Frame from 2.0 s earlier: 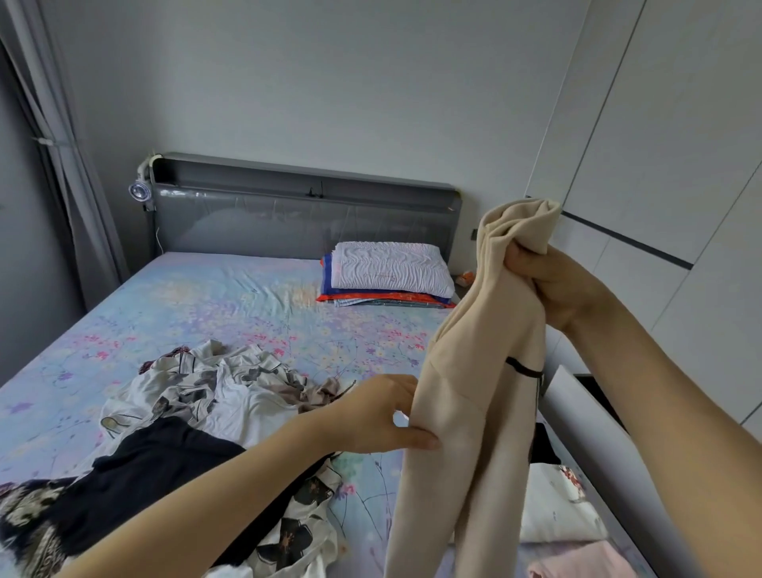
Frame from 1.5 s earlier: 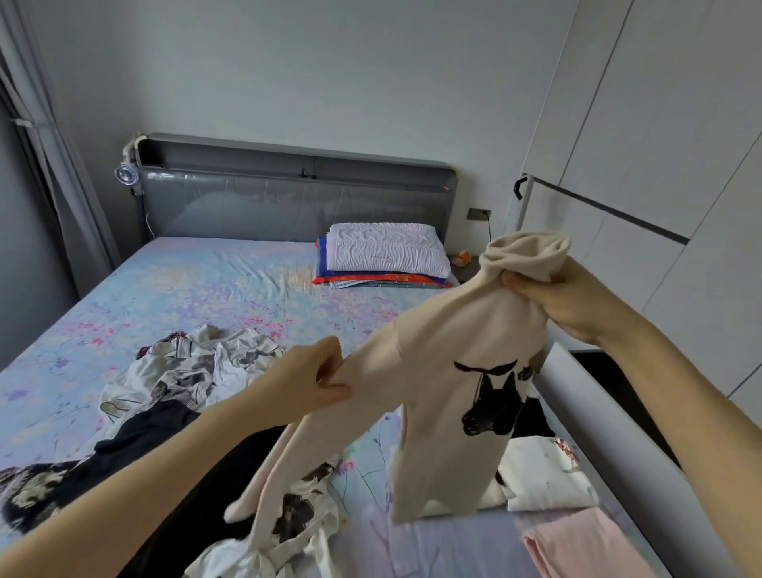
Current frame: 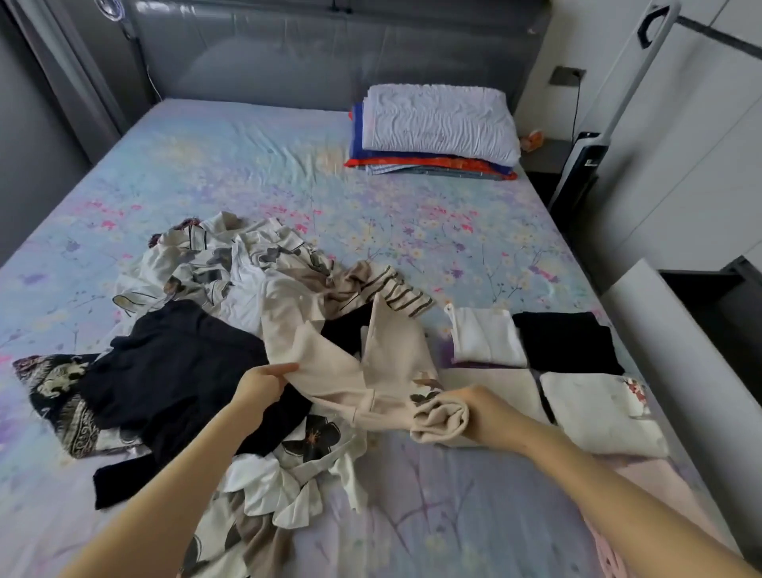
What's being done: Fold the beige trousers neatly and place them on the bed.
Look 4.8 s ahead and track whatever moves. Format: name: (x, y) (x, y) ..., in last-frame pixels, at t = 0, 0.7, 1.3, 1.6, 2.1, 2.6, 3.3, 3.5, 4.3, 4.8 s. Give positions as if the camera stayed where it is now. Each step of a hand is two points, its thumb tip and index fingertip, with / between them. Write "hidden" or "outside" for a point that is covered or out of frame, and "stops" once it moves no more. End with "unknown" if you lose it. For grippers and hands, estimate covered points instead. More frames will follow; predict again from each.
beige garment with dark print: (369, 375) (355, 440) (333, 401) (329, 386) (320, 357) (324, 377) (388, 370) (394, 378) (387, 418) (380, 434)
left hand: (272, 390)/(293, 375) (305, 398)/(303, 398) (289, 333)/(298, 333) (303, 321)/(312, 321) (285, 297)/(289, 294) (274, 293)/(274, 292) (368, 304)/(372, 314) (389, 357)/(389, 369) (371, 446)/(372, 443) (355, 445)/(339, 444)
right hand: (435, 420)/(428, 422) (384, 434)/(375, 435) (299, 311)/(308, 314) (323, 310)/(319, 302) (302, 277)/(302, 273) (297, 291)/(305, 281) (421, 298)/(411, 294) (421, 303)/(414, 299) (395, 436)/(394, 453) (373, 479)/(375, 481)

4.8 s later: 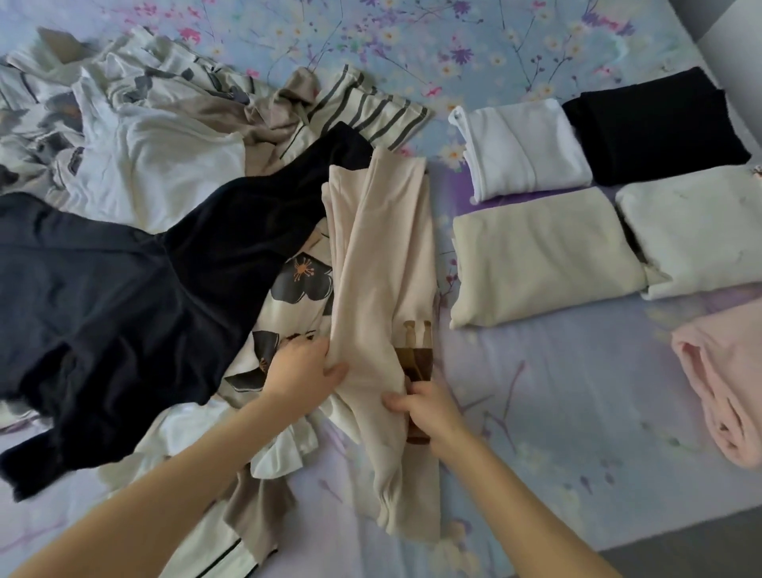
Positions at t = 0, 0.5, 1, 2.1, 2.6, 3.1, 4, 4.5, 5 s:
beige garment with dark print: (379, 334) (388, 344) (429, 407) (423, 365) (417, 364) (451, 491) (507, 444) (618, 394) (676, 411)
left hand: (345, 357)/(321, 361) (347, 452)/(369, 406) (420, 497)/(398, 504) (385, 378)/(384, 390) (405, 481)/(416, 411) (414, 508)/(428, 467) (465, 404)/(440, 386) (542, 341)/(528, 354) (398, 367)/(405, 388)
right hand: (380, 396)/(385, 395) (431, 444)/(409, 427) (495, 471)/(482, 485) (457, 376)/(466, 396) (461, 374)/(469, 376) (508, 490)/(492, 468) (519, 387)/(522, 416) (628, 358)/(650, 333) (534, 374)/(541, 375)

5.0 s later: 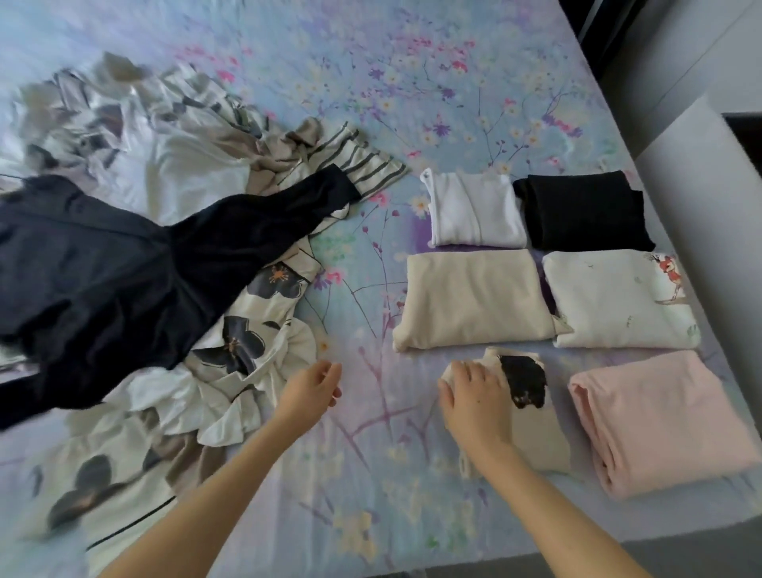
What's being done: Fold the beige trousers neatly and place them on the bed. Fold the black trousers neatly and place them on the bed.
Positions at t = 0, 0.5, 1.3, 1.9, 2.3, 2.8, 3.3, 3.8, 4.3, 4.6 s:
beige garment with dark print: (524, 417) (496, 397) stops
black garment with white lettering: (119, 286) (48, 273) outside outside hidden hidden hidden hidden hidden hidden
left hand: (336, 364)/(339, 382) (80, 376)/(88, 381) (81, 306)/(72, 294) outside unknown
right hand: (443, 387)/(454, 392) (206, 333)/(200, 317) (24, 174)/(77, 207) unknown

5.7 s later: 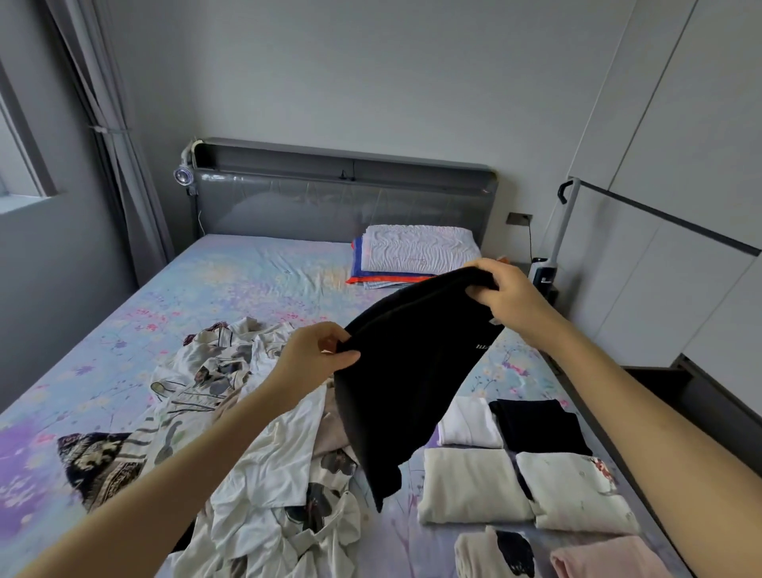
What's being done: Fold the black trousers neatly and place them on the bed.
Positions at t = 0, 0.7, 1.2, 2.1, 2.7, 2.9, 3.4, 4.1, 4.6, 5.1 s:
black garment with white lettering: (411, 364) (463, 434) (456, 398) (373, 426) (345, 524) (332, 508) (310, 467) (307, 462) (312, 463) (358, 444)
left hand: (357, 354)/(349, 352) (407, 457)/(418, 436) (348, 417)/(342, 415) (266, 435)/(287, 425) (255, 472)/(256, 489) (253, 462)/(253, 485) (257, 402)/(273, 409) (242, 407)/(253, 406) (263, 396)/(265, 405) (352, 369)/(354, 375)
right hand: (464, 287)/(451, 284) (470, 309)/(458, 303) (478, 359)/(475, 349) (434, 451)/(418, 448) (342, 490)/(335, 488) (294, 447)/(301, 437) (267, 418)/(271, 418) (262, 404)/(260, 396) (265, 402)/(268, 397) (355, 400)/(348, 397)

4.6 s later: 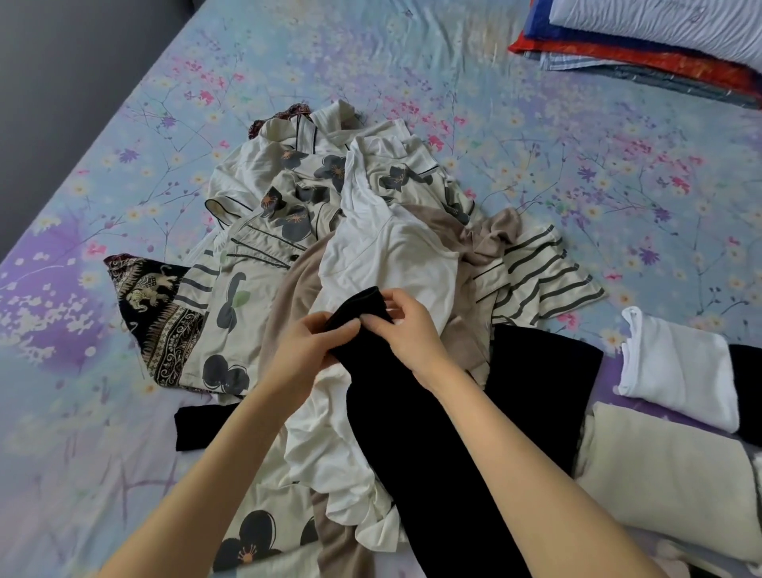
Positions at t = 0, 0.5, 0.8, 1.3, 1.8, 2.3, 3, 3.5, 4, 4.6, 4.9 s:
black garment with white lettering: (441, 477) (543, 487) (579, 461) (541, 436) (527, 458) (512, 465) (516, 554) (504, 526) outside (504, 551) outside
left hand: (358, 316)/(361, 325) (563, 316)/(561, 327) (550, 330)/(546, 345) (521, 435)/(501, 446) (487, 458)/(472, 442) (471, 545)/(513, 519) outside outside (490, 559)/(487, 530) (499, 539)/(466, 524) outside
right hand: (361, 315)/(366, 301) (540, 365)/(521, 350) (672, 364)/(610, 345) (604, 332)/(582, 324) (600, 370)/(606, 354) outside/(513, 555) outside outside (568, 567)/(561, 540) (551, 532)/(544, 535) outside

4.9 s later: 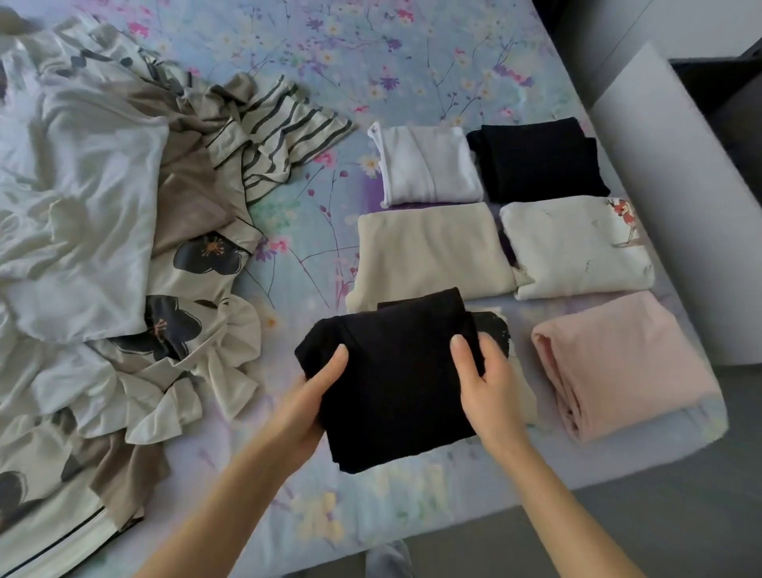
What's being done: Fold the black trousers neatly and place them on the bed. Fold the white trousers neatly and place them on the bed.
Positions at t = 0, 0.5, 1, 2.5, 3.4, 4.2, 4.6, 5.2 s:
black garment with white lettering: (399, 379) (464, 374) (486, 369) hidden hidden hidden hidden hidden
white garment: (71, 220) (71, 220) (71, 220) outside hidden hidden outside hidden
left hand: (348, 348)/(357, 351) (428, 332)/(421, 338) (299, 350)/(304, 362) outside unknown
right hand: (455, 335)/(447, 351) (506, 328)/(525, 313) (421, 344)/(429, 334) outside unknown

